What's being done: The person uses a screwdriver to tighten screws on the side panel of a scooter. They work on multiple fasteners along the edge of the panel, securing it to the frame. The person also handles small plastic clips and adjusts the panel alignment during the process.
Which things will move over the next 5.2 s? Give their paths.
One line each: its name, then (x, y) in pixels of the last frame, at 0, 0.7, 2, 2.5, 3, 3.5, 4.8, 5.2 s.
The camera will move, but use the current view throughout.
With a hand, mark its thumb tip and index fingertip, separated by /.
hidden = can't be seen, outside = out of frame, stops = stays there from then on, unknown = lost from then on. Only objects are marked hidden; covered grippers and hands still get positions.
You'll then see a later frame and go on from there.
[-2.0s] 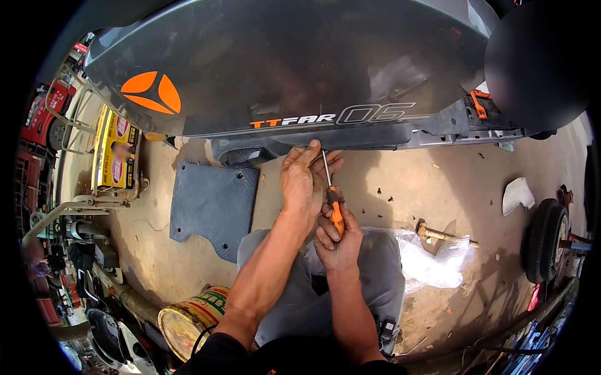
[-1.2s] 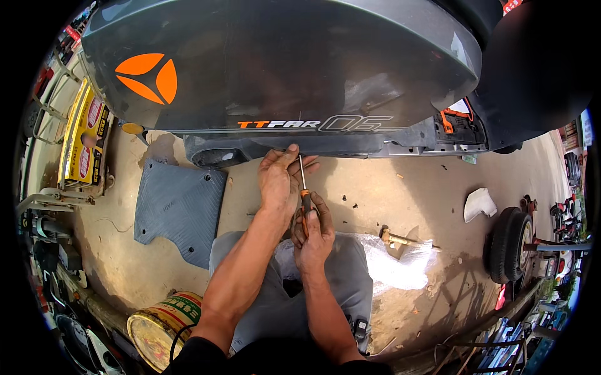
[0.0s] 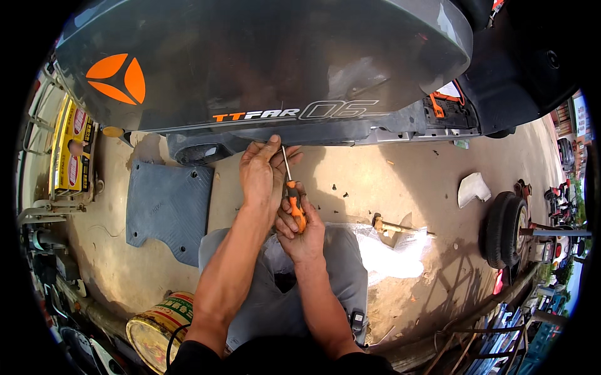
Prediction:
orange and black screwdriver: (291, 185) (294, 187) (303, 181) (311, 184) (302, 183) (292, 187) (413, 149) (379, 146)
long gray scooter side skirt panel: (402, 139) (402, 139) (402, 139) (402, 139) (402, 139) (402, 139) (416, 140) (397, 140)
left hand: (274, 136)/(273, 143) (276, 138)/(273, 148) (285, 132)/(287, 140) (289, 136)/(292, 141) (284, 136)/(284, 141) (275, 138)/(274, 145) (270, 134)/(270, 140) (324, 161)/(312, 156)
right hand: (307, 195)/(296, 183) (309, 199)/(298, 187) (314, 202)/(299, 190) (327, 200)/(311, 189) (303, 202)/(313, 188) (311, 197)/(292, 192) (396, 138)/(392, 155) (365, 142)/(359, 149)

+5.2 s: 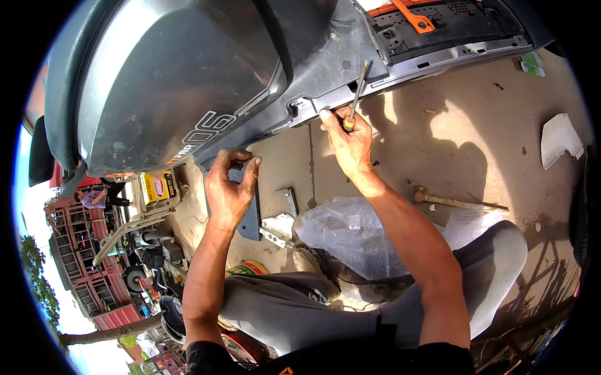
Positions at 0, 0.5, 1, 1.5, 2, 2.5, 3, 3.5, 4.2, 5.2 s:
orange and black screwdriver: (354, 108) (362, 110) (352, 109) (367, 119) (388, 104) (384, 100) (384, 102) (385, 103) (384, 101) (359, 123)
long gray scooter side skirt panel: (352, 97) (356, 96) (343, 95) (362, 85) (380, 72) (370, 76) (338, 84) (337, 83) (330, 82) (313, 87)
left hand: (258, 159)/(246, 158) (293, 127)/(271, 106) (285, 123)/(271, 106) (294, 128)/(279, 93) (291, 128)/(292, 86) (309, 116)/(316, 70) (267, 137)/(263, 95) (267, 130)/(270, 93) (265, 127)/(277, 90) (290, 117)/(288, 83)
right hand: (323, 112)/(326, 121) (332, 111)/(327, 117) (331, 103)/(324, 111) (343, 111)/(342, 108) (370, 93)/(371, 84) (367, 91)/(365, 82) (367, 89)/(366, 86) (368, 92)/(365, 85) (370, 87)/(365, 86) (373, 82)/(367, 90)

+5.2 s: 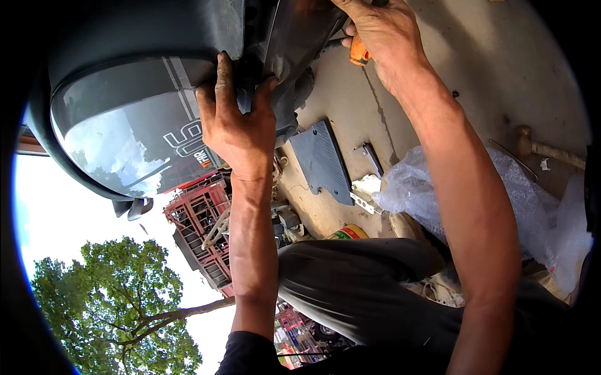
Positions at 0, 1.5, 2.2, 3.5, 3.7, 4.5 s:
orange and black screwdriver: (361, 45) (403, 113) (438, 161) (404, 143) (405, 142) (385, 148)
small dark screw: hidden hidden (395, 124) (321, 99) (312, 101) (288, 92)
left hand: (270, 82)/(224, 55) (352, 97)/(346, 97) (407, 129)/(405, 126) (311, 100)/(327, 98) (302, 100)/(318, 97) (277, 97)/(311, 82)
right hand: outside (395, 123)/(393, 93) (430, 165)/(435, 153) (417, 163)/(406, 131) (421, 166)/(409, 134) (396, 176)/(395, 144)

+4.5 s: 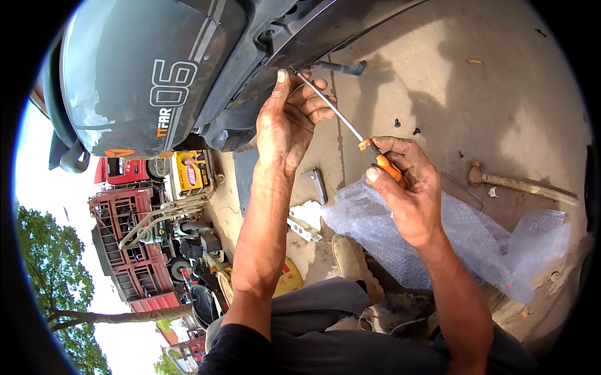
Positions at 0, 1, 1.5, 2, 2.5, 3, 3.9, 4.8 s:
orange and black screwdriver: (365, 144) (348, 123) (335, 122) (318, 124) (314, 122) (323, 119) (323, 124) (322, 112)
small dark screw: (294, 70) (277, 41) (273, 39) (271, 37) (272, 36) (269, 35) (265, 38) (271, 33)
long gray scooter side skirt panel: (333, 26) (323, 35) (314, 40) (315, 38) (317, 36) (320, 36) (316, 35) (331, 20)
left hand: (275, 76)/(310, 75) (278, 62)/(321, 53) (282, 60)/(313, 53) (287, 60)/(311, 58) (289, 61)/(307, 63) (283, 61)/(310, 54) (288, 60)/(314, 49) (289, 74)/(312, 62)
right hand: (371, 172)/(374, 143) (356, 154)/(365, 123) (342, 156)/(352, 119) (320, 159)/(334, 123) (316, 156)/(326, 125) (328, 152)/(337, 117) (329, 148)/(336, 119) (341, 130)/(325, 119)

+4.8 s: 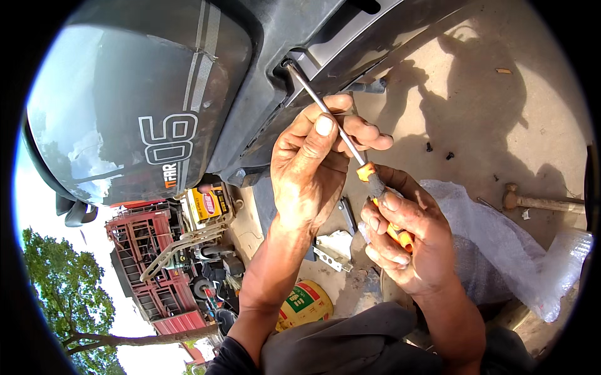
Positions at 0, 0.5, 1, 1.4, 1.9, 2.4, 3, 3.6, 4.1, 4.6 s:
orange and black screwdriver: (365, 170) (371, 163) (376, 158) (380, 156) (359, 173) (366, 169) (379, 163) (353, 175) (360, 180) (376, 169)
long gray scooter side skirt panel: (371, 45) (371, 45) (371, 45) (371, 45) (371, 45) (364, 45) (352, 49) (354, 49) stops
left hand: (318, 120)/(346, 102) (329, 107)/(351, 101) (331, 105)/(354, 101) (333, 101)/(357, 98) (298, 114)/(353, 109) (299, 98)/(326, 74) (298, 100)/(325, 77) (296, 99)/(323, 75) (304, 103)/(334, 88) (324, 125)/(279, 76)
right hand: (390, 193)/(366, 172) (407, 182)/(384, 181) (420, 192)/(390, 181) (442, 184)/(388, 177) (367, 229)/(378, 175) (378, 222)/(386, 164) (393, 202)/(391, 152) (356, 234)/(369, 170) (381, 230)/(374, 184) (396, 220)/(393, 164)

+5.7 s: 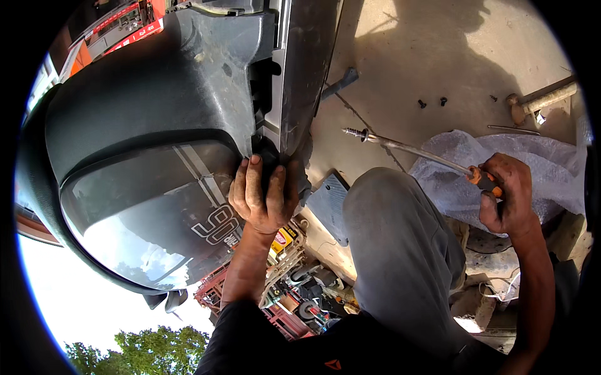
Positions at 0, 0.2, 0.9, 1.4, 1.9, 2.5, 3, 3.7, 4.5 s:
orange and black screwdriver: (472, 174) (455, 148) (449, 165) (447, 186) (402, 191) (380, 186) (369, 187) (382, 188) (371, 183)
small dark screw: (356, 133) (316, 91) (323, 94) (351, 146) (316, 166) (287, 169) (285, 172) (295, 163) (270, 154)
left hand: (288, 164)/(279, 167) (282, 166)/(279, 168) (256, 137)/(202, 108) (308, 44)/outside (329, 36)/outside (303, 27)/outside (296, 32)/outside (222, 121)/(193, 54) (225, 112)/(197, 47)
right hand: (480, 189)/(485, 163) (469, 167)/(474, 143) (461, 191)/(464, 168) (464, 207)/(471, 191) (432, 211)/(435, 191) (411, 206)/(413, 190) (400, 208)/(403, 194) (411, 209)/(412, 193) (395, 208)/(404, 193)

